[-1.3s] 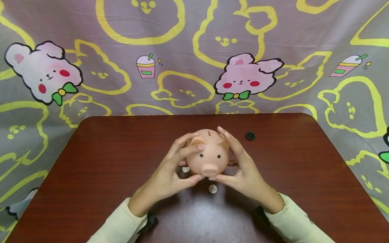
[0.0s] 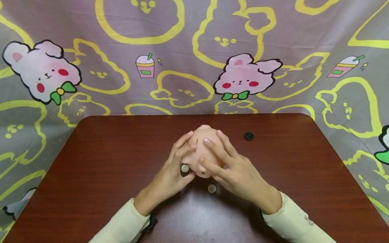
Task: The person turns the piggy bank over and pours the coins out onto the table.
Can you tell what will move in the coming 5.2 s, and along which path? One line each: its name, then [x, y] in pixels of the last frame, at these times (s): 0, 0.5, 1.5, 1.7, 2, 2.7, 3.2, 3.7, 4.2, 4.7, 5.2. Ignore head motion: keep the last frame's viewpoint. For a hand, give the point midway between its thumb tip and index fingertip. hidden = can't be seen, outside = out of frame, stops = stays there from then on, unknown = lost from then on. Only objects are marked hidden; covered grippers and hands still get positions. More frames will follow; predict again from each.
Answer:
left hand: [194, 160] [196, 156] [199, 147] [201, 148] [204, 151] [205, 150] [199, 151] [195, 152] [200, 147] [206, 146] [208, 150]
right hand: [205, 166] [212, 158] [214, 149] [214, 152] [212, 152] [213, 152] [213, 152] [210, 154] [214, 149] [214, 152] [215, 154]

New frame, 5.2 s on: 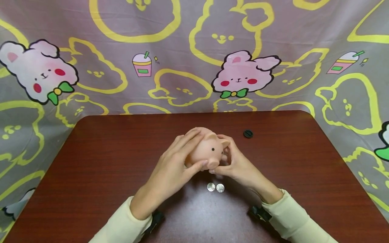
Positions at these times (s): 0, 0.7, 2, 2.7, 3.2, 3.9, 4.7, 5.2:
left hand: [206, 148] [196, 147] [194, 143] [195, 151] [197, 156] [196, 146] [199, 145] [198, 149]
right hand: [213, 153] [213, 153] [212, 147] [213, 152] [212, 151] [215, 149] [211, 151] [206, 160]

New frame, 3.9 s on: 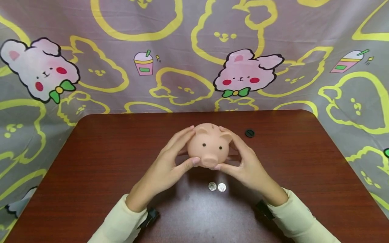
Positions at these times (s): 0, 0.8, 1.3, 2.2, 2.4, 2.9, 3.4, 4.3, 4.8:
left hand: [198, 145] [201, 144] [199, 148] [203, 146] [203, 144] [209, 149] [202, 141] [200, 142] [206, 136]
right hand: [217, 148] [213, 150] [208, 159] [215, 152] [216, 149] [215, 149] [215, 144] [215, 146] [223, 138]

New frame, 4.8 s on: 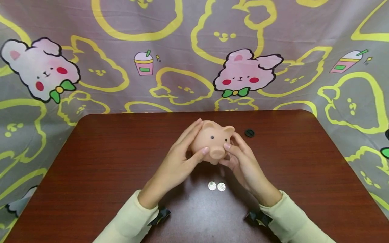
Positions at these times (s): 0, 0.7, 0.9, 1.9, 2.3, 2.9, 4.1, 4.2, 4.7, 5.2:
pink piggy bank: [211, 141] [209, 141] [210, 141] [207, 139] [213, 125] [211, 130] [208, 136] [208, 137] [208, 142] [204, 139]
silver coin: hidden [199, 187] [203, 197] [209, 202] stops
left hand: [206, 136] [206, 137] [206, 137] [202, 139] [203, 128] [204, 128] [200, 134] [200, 133] [200, 133] [202, 138]
right hand: [223, 137] [220, 136] [218, 138] [213, 144] [226, 124] [222, 127] [215, 134] [216, 131] [216, 135] [212, 141]

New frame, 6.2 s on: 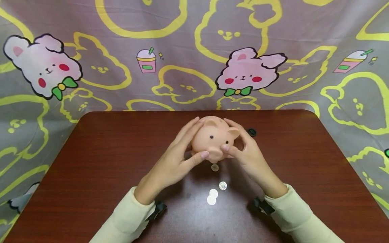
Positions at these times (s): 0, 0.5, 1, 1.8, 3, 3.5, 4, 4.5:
pink piggy bank: [213, 138] [212, 143] [208, 143] [207, 141] [209, 145] [207, 143] [210, 143] [209, 150]
left hand: [206, 138] [204, 135] [206, 141] [205, 150] [206, 142] [204, 155] [204, 145] [203, 138]
right hand: [222, 133] [219, 138] [212, 142] [211, 150] [213, 144] [210, 157] [213, 143] [213, 141]

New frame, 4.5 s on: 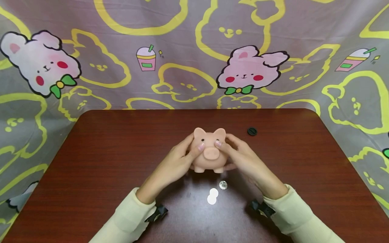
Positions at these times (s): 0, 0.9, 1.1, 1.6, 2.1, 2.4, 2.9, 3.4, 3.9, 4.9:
pink piggy bank: [210, 150] [209, 142] [208, 143] [207, 142] [206, 142] [210, 140] [210, 146] [210, 146] [207, 142] [211, 151]
left hand: [203, 138] [204, 150] [204, 151] [203, 149] [201, 149] [202, 148] [203, 144] [202, 141] [211, 146] [204, 143]
right hand: [213, 141] [218, 147] [217, 149] [215, 147] [217, 148] [220, 144] [210, 142] [213, 139] [214, 142] [216, 140]

